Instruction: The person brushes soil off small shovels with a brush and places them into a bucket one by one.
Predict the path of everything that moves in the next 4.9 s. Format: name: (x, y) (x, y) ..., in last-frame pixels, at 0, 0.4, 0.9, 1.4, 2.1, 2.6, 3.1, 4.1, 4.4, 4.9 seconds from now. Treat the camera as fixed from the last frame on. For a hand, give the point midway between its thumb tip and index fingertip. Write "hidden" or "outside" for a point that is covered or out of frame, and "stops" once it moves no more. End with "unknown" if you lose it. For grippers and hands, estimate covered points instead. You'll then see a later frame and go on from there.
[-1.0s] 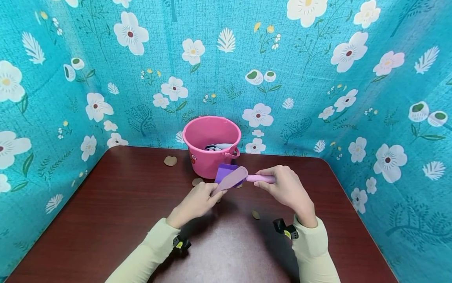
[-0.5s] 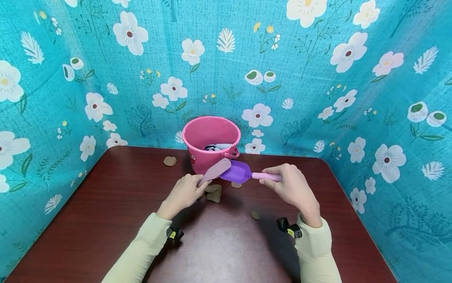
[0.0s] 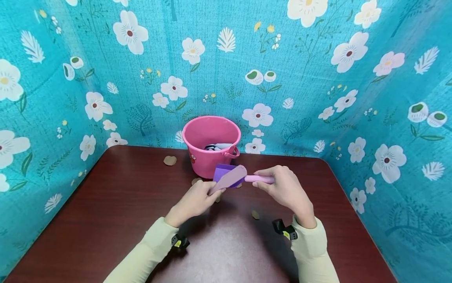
pink brush: (230, 179) (222, 176) (210, 166) (205, 160) (204, 158) (202, 156) (210, 162) (223, 173) stops
purple shovel with pink handle: (240, 178) (244, 177) (252, 169) (249, 168) (246, 160) (243, 173) (243, 169) (246, 172) stops
left hand: (223, 195) (216, 192) (207, 183) (205, 177) (203, 175) (203, 172) (209, 179) (220, 192) (216, 191) (221, 191)
right hand: (258, 180) (262, 180) (271, 176) (271, 176) (267, 172) (266, 178) (265, 181) stops

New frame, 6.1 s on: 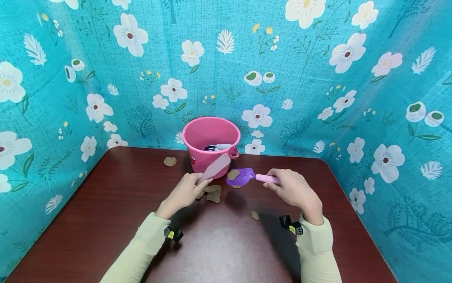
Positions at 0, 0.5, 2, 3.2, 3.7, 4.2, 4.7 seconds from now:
pink brush: (215, 167) (228, 178) (225, 175) (229, 177) (217, 171) (230, 178) (226, 179)
left hand: (213, 187) (223, 195) (220, 191) (225, 195) (214, 187) (224, 194) (221, 195)

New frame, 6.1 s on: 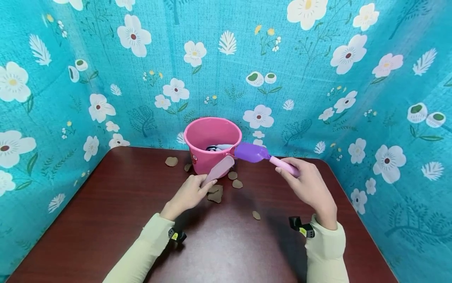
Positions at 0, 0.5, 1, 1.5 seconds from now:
pink brush: (220, 169) (188, 175) (179, 183) hidden
purple shovel with pink handle: (263, 156) (235, 131) (214, 133) hidden
left hand: (216, 187) (187, 189) (175, 195) unknown
right hand: (280, 167) (250, 141) (226, 135) unknown

